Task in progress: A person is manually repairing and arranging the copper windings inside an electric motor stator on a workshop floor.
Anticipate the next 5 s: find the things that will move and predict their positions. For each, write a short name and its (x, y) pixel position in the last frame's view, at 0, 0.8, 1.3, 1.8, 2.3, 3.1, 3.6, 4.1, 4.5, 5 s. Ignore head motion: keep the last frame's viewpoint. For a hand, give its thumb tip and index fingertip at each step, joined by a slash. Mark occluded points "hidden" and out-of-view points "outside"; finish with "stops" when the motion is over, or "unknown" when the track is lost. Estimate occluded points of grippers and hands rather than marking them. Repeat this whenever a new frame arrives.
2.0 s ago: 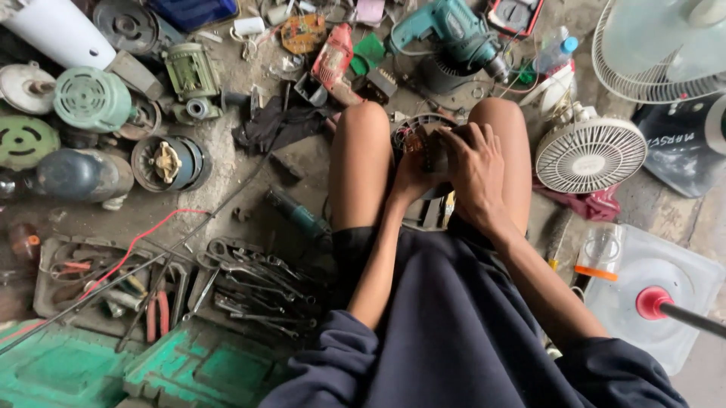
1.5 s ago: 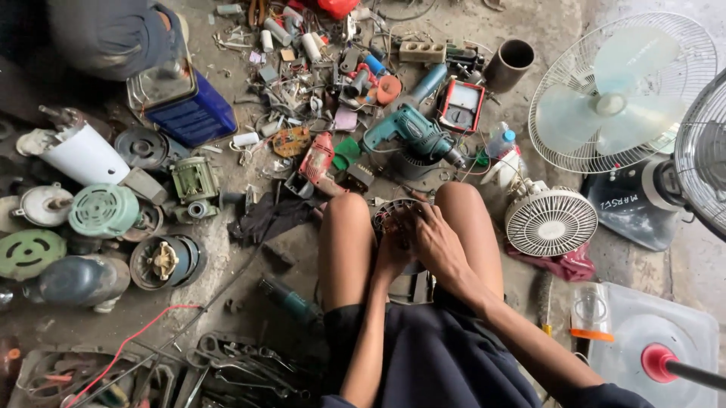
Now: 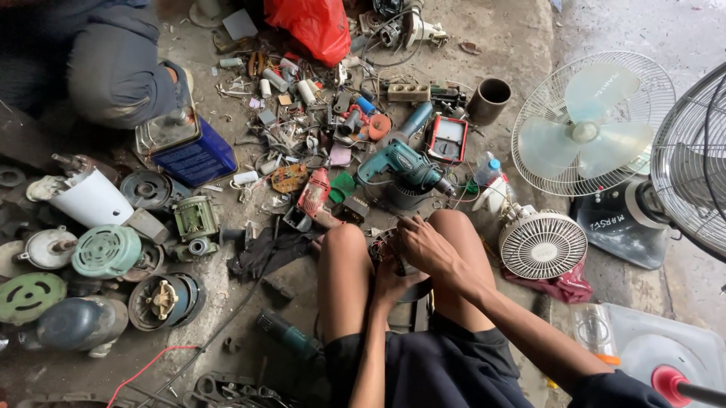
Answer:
left hand: (430, 275)/(413, 253) (422, 274)/(409, 253) (407, 262)/(404, 258) (411, 270)/(408, 258) (410, 266)/(408, 264) (411, 264)/(412, 265) (415, 259)/(410, 252) (418, 267)/(410, 263) (426, 279)/(414, 255) (425, 279)/(414, 255)
right hand: (400, 249)/(404, 242) (404, 243)/(393, 231) (401, 240)/(395, 232) (395, 241)/(397, 232) (394, 241)/(393, 224) (398, 248)/(396, 230) (408, 247)/(397, 230) (415, 250)/(399, 232) (412, 238)/(404, 229) (420, 209)/(406, 207)

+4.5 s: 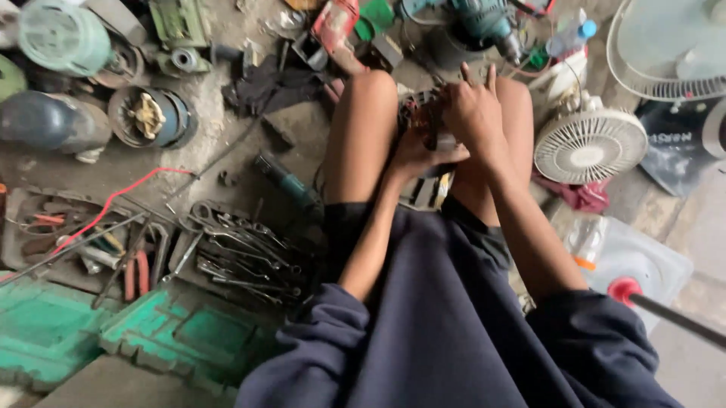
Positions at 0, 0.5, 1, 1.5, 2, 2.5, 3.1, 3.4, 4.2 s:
small piece of sandpaper: hidden (468, 60) (462, 108) (465, 104) (461, 109) hidden hidden hidden hidden
left hand: (456, 161)/(450, 130) (457, 161)/(451, 130) (473, 160)/(453, 127) (460, 144)/(447, 118) (450, 124)/(438, 124) (432, 124)/(438, 126) (438, 131)/(433, 127) (428, 118)/(429, 104) (441, 142)/(438, 116)
right hand: (455, 109)/(448, 94) (485, 70)/(468, 62) (470, 116)/(468, 111) (465, 115)/(466, 103) (471, 103)/(477, 98) (453, 121)/(449, 98) (430, 111)/(442, 101) (430, 100)/(449, 103) (444, 105)/(458, 94)

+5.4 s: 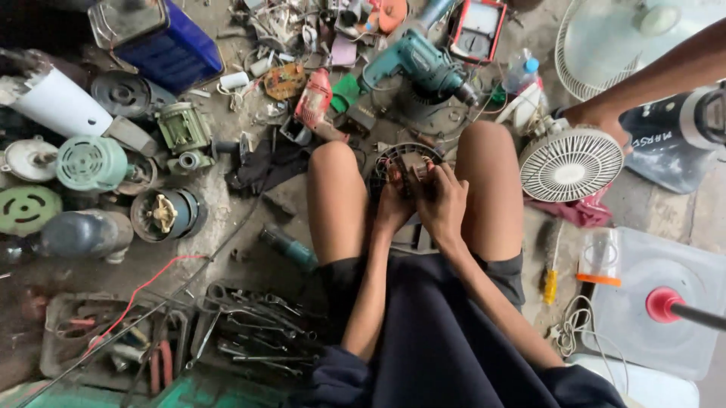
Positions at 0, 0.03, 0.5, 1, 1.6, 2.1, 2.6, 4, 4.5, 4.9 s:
left hand: (424, 191)/(417, 188) (424, 194)/(417, 191) (422, 189)/(417, 191) (424, 188)/(410, 176) (419, 191)/(411, 189) (423, 193)/(410, 185) (423, 191)/(412, 172) (427, 194)/(394, 160) (421, 179)/(405, 179) (414, 176)/(404, 179)
right hand: (406, 175)/(423, 184) (403, 172)/(421, 180) (408, 168)/(424, 173) (404, 160)/(421, 157) (400, 172)/(419, 173) (404, 175)/(421, 169) (411, 167)/(428, 168) (404, 148)/(417, 144) (468, 135)/(476, 141) (463, 149)/(472, 130)

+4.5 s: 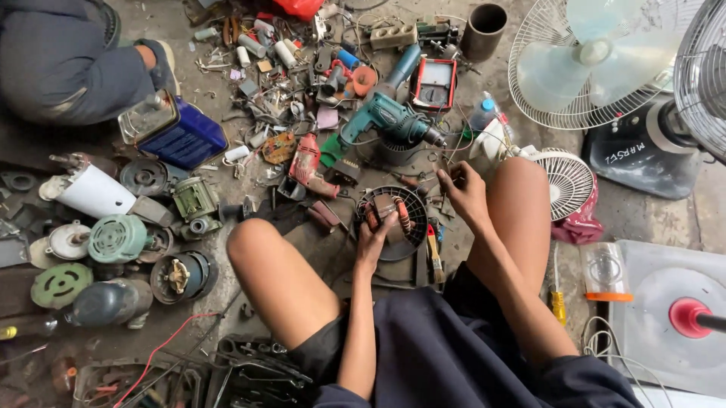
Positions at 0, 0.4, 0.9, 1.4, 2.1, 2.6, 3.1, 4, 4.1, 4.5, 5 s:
motor stator with copper windings: (387, 215) (386, 212) (382, 215) (385, 214) (381, 214) (381, 211) (382, 213) (380, 236) (381, 236) (375, 228) (386, 217)
small piece of sandpaper: (444, 176) (439, 175) (421, 179) (414, 174) (423, 167) (420, 164) (401, 159) (377, 164) (378, 164) (386, 182) (411, 177)
left hand: (401, 214)/(392, 218) (395, 213)/(390, 218) (394, 213)/(387, 215) (393, 214)/(377, 207) (389, 208)/(385, 212) (390, 205)/(380, 206) (396, 210)/(384, 207) (380, 217)/(383, 231) (383, 221)/(387, 223) (384, 218)/(378, 229) (392, 218)/(393, 224)
right hand: (440, 172)/(449, 176) (434, 184)/(440, 167) (418, 185)/(422, 176) (421, 181)/(413, 171) (430, 159)/(424, 169) (426, 155)/(421, 163) (409, 153)/(406, 159) (383, 164)/(382, 153) (379, 168)/(379, 156) (384, 197)/(386, 187) (413, 181)/(413, 173)

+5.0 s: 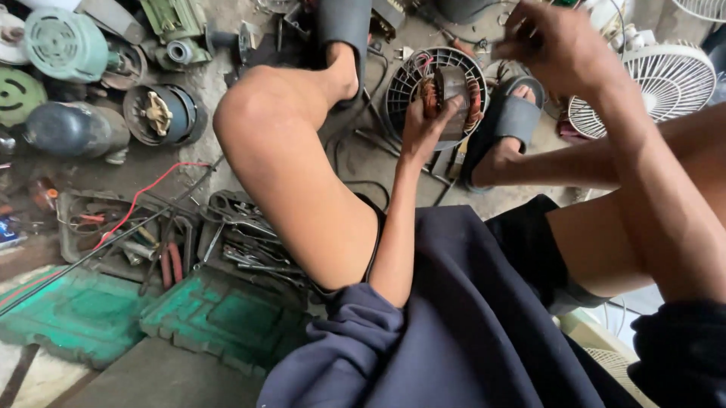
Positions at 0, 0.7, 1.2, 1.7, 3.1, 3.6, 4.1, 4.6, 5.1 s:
motor stator with copper windings: (450, 99) (440, 93) (438, 94) (437, 86) (436, 78) (433, 79) (430, 89) (442, 84) (438, 85)
small piece of sandpaper: (506, 45) (455, 79) (443, 78) (437, 69) hidden hidden hidden hidden hidden
left hand: (459, 102)/(455, 110) (469, 119)/(463, 91) (433, 93)/(442, 81) (463, 106)/(445, 93) (458, 94)/(435, 93) (451, 93)/(431, 91) (448, 101)/(435, 89) (468, 102)/(450, 97) (464, 98)/(446, 96)
right hand: (506, 51)/(510, 39) (463, 100)/(466, 82) (453, 104)/(462, 86) (452, 92)/(459, 70) (451, 82)/(458, 64) (444, 85)/(444, 59) (439, 87)/(437, 56) (447, 88)/(452, 67) (449, 80)/(450, 60)

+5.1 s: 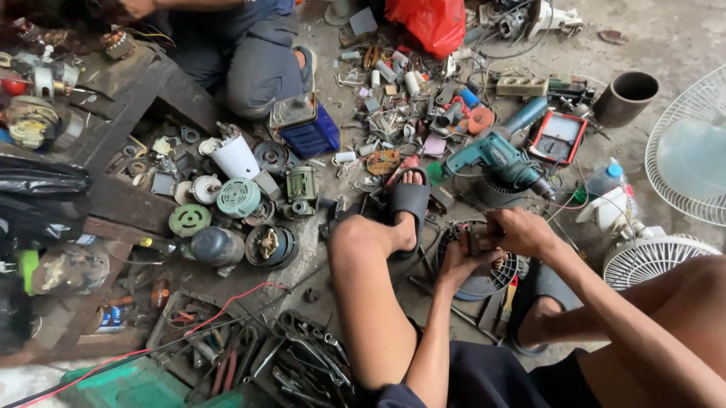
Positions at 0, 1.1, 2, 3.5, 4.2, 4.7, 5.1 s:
motor stator with copper windings: (480, 244) (501, 247) (495, 245) (496, 242) (498, 244) (497, 239) (492, 240)
small piece of sandpaper: hidden hidden hidden hidden hidden (516, 228) (493, 229)
left hand: (499, 253)/(486, 252) (515, 261)/(501, 255) (515, 259)/(506, 243) (514, 261)/(504, 246) (498, 248)/(493, 242) (517, 257)/(505, 238) (496, 243)/(485, 243)
right hand: (488, 242)/(489, 229) (512, 248)/(512, 233) (501, 244)/(510, 236) (511, 246)/(515, 237) (509, 242)/(513, 233) (514, 234)/(530, 226) (501, 247)/(511, 239)

